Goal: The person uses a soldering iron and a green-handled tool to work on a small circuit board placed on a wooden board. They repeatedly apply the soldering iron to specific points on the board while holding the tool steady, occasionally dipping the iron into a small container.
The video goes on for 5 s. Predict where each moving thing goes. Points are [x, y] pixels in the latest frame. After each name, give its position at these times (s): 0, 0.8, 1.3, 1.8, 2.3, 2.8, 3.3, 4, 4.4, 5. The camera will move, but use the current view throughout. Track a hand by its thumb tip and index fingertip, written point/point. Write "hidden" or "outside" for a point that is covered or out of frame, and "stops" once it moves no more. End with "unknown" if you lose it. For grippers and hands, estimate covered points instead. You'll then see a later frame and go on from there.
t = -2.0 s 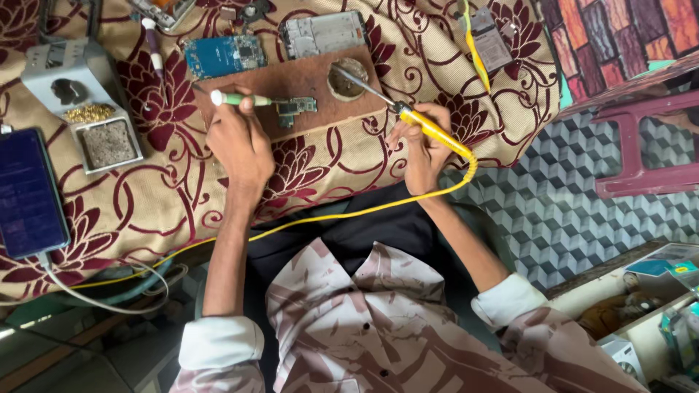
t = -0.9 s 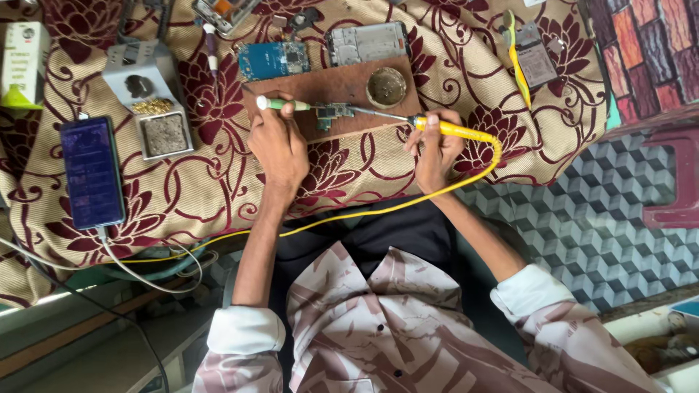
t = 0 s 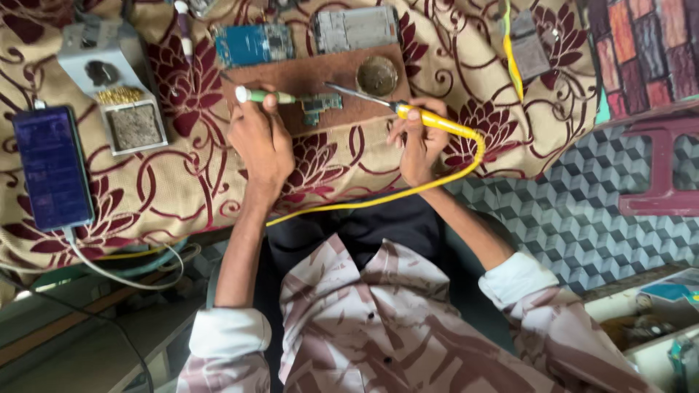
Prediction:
yellow soldering iron: [415, 114] [434, 125] [421, 129] [414, 126] [421, 123] [416, 128] [416, 128] [400, 113] [384, 63] [393, 82]
green-handled screwdriver with white cap: [269, 96] [278, 106] [272, 114] [272, 114] [276, 122] [273, 121] [273, 120] stops
left hand: [266, 96]/[269, 93] [275, 113]/[279, 102] [267, 118]/[270, 111] [268, 119]/[270, 113] [271, 131]/[276, 118] [268, 132]/[271, 119] [267, 129]/[270, 118] [274, 125]/[276, 111] [277, 122]/[281, 108] [269, 114]/[279, 112]
right hand: [416, 113]/[412, 105] [437, 119]/[432, 116] [425, 122]/[418, 119] [416, 119]/[411, 117] [424, 119]/[418, 115] [416, 121]/[411, 119] [414, 122]/[411, 120] [390, 101]/[396, 106] [361, 55]/[381, 71] [370, 71]/[386, 88]

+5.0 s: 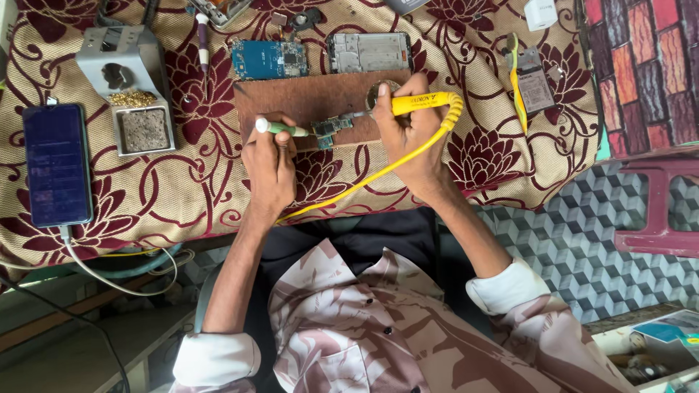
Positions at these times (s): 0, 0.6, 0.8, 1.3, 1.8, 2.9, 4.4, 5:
yellow soldering iron: [402, 105] [405, 108] [420, 109] [432, 112] [427, 111] [482, 108] [439, 136] [439, 133]
right hand: [380, 93]/[394, 111] [392, 94]/[404, 113] [419, 90]/[424, 107] [435, 94]/[438, 113] [425, 92]/[430, 109] [484, 92]/[485, 107] [444, 126]/[440, 129] [443, 122]/[436, 129]

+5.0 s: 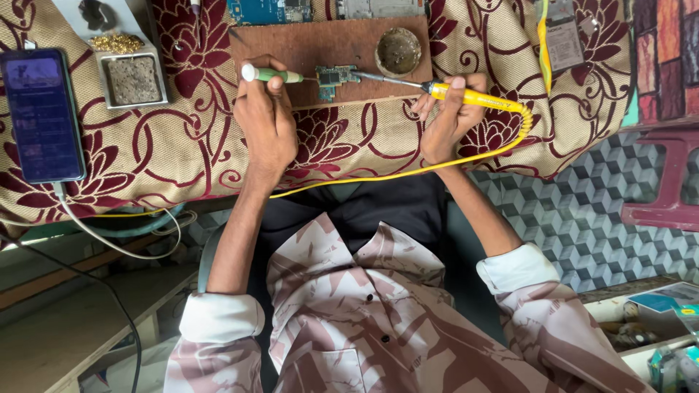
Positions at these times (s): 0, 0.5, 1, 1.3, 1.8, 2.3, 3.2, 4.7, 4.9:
green-handled screwdriver with white cap: [276, 75] [279, 75] [278, 76] [279, 80] [279, 85] [279, 90] stops
left hand: [269, 73]/[276, 72] [275, 74]/[281, 71] [277, 77]/[281, 72] [276, 78]/[281, 75] [275, 84]/[280, 82] [275, 87]/[280, 86] stops

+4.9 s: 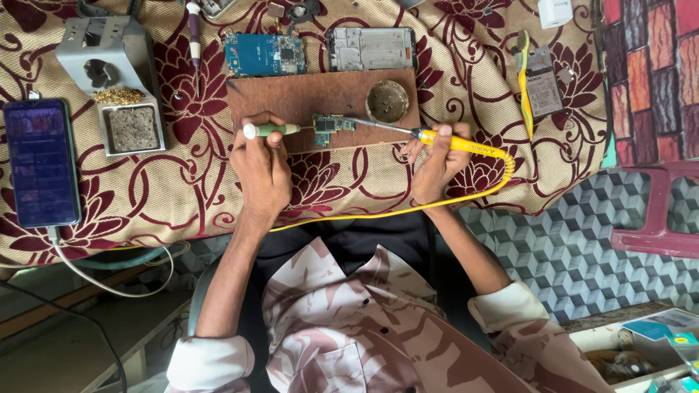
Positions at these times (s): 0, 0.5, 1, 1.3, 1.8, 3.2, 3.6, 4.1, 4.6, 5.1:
yellow soldering iron: [439, 140] [439, 138] [440, 139] [439, 136] [441, 136] [437, 139] [495, 126] [472, 131] [472, 129] [461, 129]
green-handled screwdriver with white cap: [275, 130] [275, 130] [276, 129] [277, 130] [276, 128] [275, 127] [279, 124] stops
left hand: [272, 131]/[273, 127] [272, 129]/[274, 126] [273, 133]/[275, 126] [274, 127]/[277, 127] [272, 126]/[274, 126] [271, 126]/[274, 124] [274, 124]/[279, 120] stops
right hand: [446, 129]/[436, 134] [445, 127]/[435, 134] [446, 129]/[436, 135] [442, 125]/[434, 133] [447, 126]/[435, 131] [443, 130]/[434, 130] [510, 118]/[496, 116] [474, 117]/[475, 121] [476, 114]/[475, 121] [471, 117]/[455, 117]

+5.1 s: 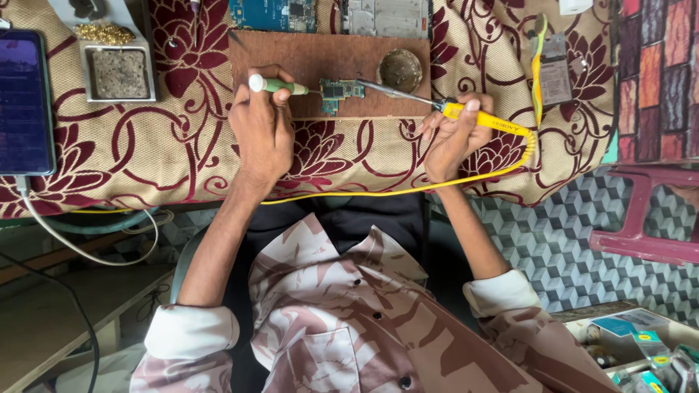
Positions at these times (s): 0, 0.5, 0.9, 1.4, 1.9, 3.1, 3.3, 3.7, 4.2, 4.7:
yellow soldering iron: [465, 115] [445, 121] [441, 124] [441, 126] [445, 129] [441, 130] [447, 130] [450, 126] [448, 124] [442, 125]
left hand: [281, 88]/[282, 83] [274, 88]/[277, 85] stops
right hand: [477, 103]/[460, 102] [454, 112]/[442, 109] [448, 114]/[436, 111] [446, 117]/[436, 114] [452, 118]/[442, 115] [445, 120]/[438, 118] [456, 121]/[447, 119] [458, 117]/[448, 116] [455, 117]/[446, 114] [447, 116]/[439, 114]

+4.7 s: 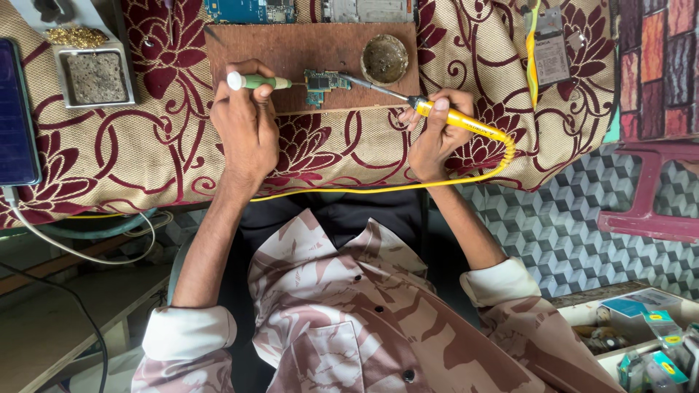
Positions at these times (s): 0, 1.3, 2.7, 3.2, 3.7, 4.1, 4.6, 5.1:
yellow soldering iron: [437, 111] hidden [379, 50] [429, 55] [421, 74] [417, 105] [390, 124] [467, 115]
green-handled screwdriver with white cap: [262, 82] [274, 65] [271, 65] [271, 65] [262, 63] [268, 54] [301, 42] [273, 56]
small green circuit board: [324, 84] [324, 84] [324, 84] [318, 67] [321, 63] [321, 63] [327, 68] [325, 67]
left hand: [259, 87]/[262, 78] [269, 71]/[276, 59] [269, 72]/[273, 58] [264, 68]/[274, 60] [261, 75]/[263, 63] [270, 64]/[268, 60] [296, 46]/[296, 42] [271, 60]/[286, 54]

